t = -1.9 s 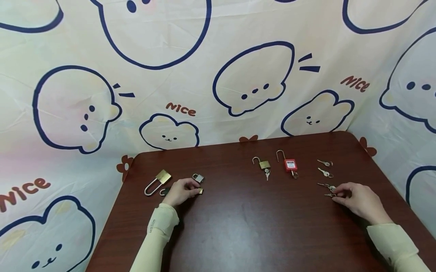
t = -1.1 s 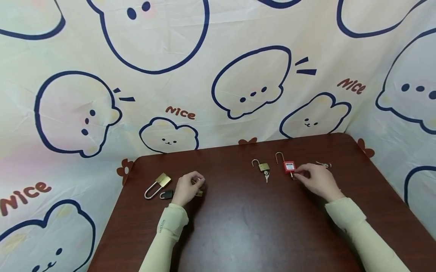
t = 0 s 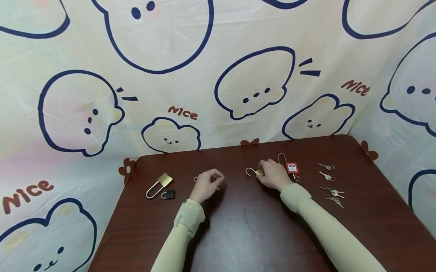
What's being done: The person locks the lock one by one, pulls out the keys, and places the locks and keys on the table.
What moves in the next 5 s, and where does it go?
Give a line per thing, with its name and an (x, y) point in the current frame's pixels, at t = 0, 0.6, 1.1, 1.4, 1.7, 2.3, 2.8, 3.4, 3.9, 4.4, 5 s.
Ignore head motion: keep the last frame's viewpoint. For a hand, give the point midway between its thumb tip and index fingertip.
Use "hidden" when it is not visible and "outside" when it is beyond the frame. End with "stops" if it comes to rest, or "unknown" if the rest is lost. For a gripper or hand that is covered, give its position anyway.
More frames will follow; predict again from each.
medium brass padlock: (258, 172) (251, 186) (252, 185) (252, 185) (252, 186) (250, 188) (250, 188) (250, 187) (251, 190) stops
left hand: (219, 179) (235, 186) (237, 191) (237, 191) (237, 187) (235, 186) (237, 187) (238, 187) (240, 189) (239, 188) (238, 191)
right hand: (254, 172) (244, 186) (246, 185) (246, 186) (246, 187) (244, 189) (245, 190) (245, 190) (243, 195) (247, 192) (247, 192)

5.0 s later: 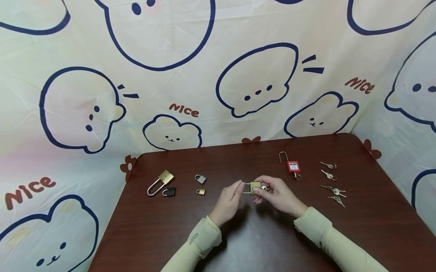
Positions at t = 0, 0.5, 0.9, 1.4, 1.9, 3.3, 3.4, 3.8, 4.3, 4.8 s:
medium brass padlock: (255, 187) (254, 189) (253, 190) (254, 188) (252, 188) (241, 178) (239, 176) (230, 175) (231, 182) (231, 181)
bunch of small silver keys: (264, 187) (263, 190) (262, 190) (264, 189) (260, 189) (276, 181) (278, 182) (305, 180) (345, 184) (357, 191)
left hand: (239, 190) (242, 192) (241, 192) (242, 191) (238, 188) (228, 179) (226, 178) (219, 176) (222, 180) (221, 176)
right hand: (248, 190) (247, 193) (246, 194) (247, 191) (254, 192) (275, 184) (276, 185) (302, 182) (340, 177) (354, 186)

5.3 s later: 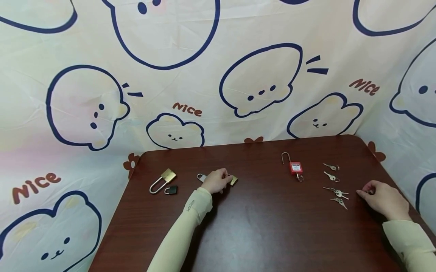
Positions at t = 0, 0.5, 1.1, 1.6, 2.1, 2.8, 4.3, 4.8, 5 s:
red padlock: (296, 168) (296, 168) (296, 168) (289, 168) (276, 176) (264, 189) (261, 190) (259, 190) (256, 188)
large silver key with ring: (300, 178) (300, 178) (300, 178) hidden hidden (276, 194) (272, 193) (271, 193) (267, 189)
left hand: (225, 179) (225, 180) (228, 183) (232, 188) (239, 184) (243, 179) (251, 186) (253, 188) (249, 186)
right hand: (359, 192) (360, 191) (314, 165) (282, 168) (266, 176) (257, 188) (255, 192) (252, 192) (256, 187)

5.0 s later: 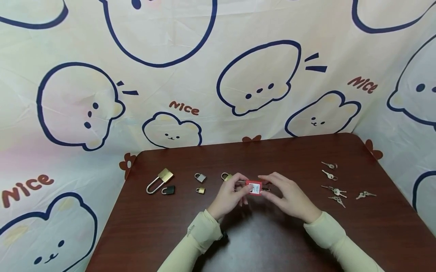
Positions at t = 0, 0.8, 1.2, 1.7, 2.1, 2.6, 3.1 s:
red padlock: (255, 187) (255, 188) (254, 188) (254, 188) (238, 179) (243, 179) (246, 179)
large silver key with ring: (266, 189) (267, 189) (266, 188) (267, 189) (286, 184) (293, 182) (319, 178)
left hand: (248, 185) (248, 185) (247, 185) (245, 184) (232, 176) (236, 175) (240, 173)
right hand: (255, 187) (261, 194) (261, 193) (266, 192) (285, 187) (293, 186) (315, 182)

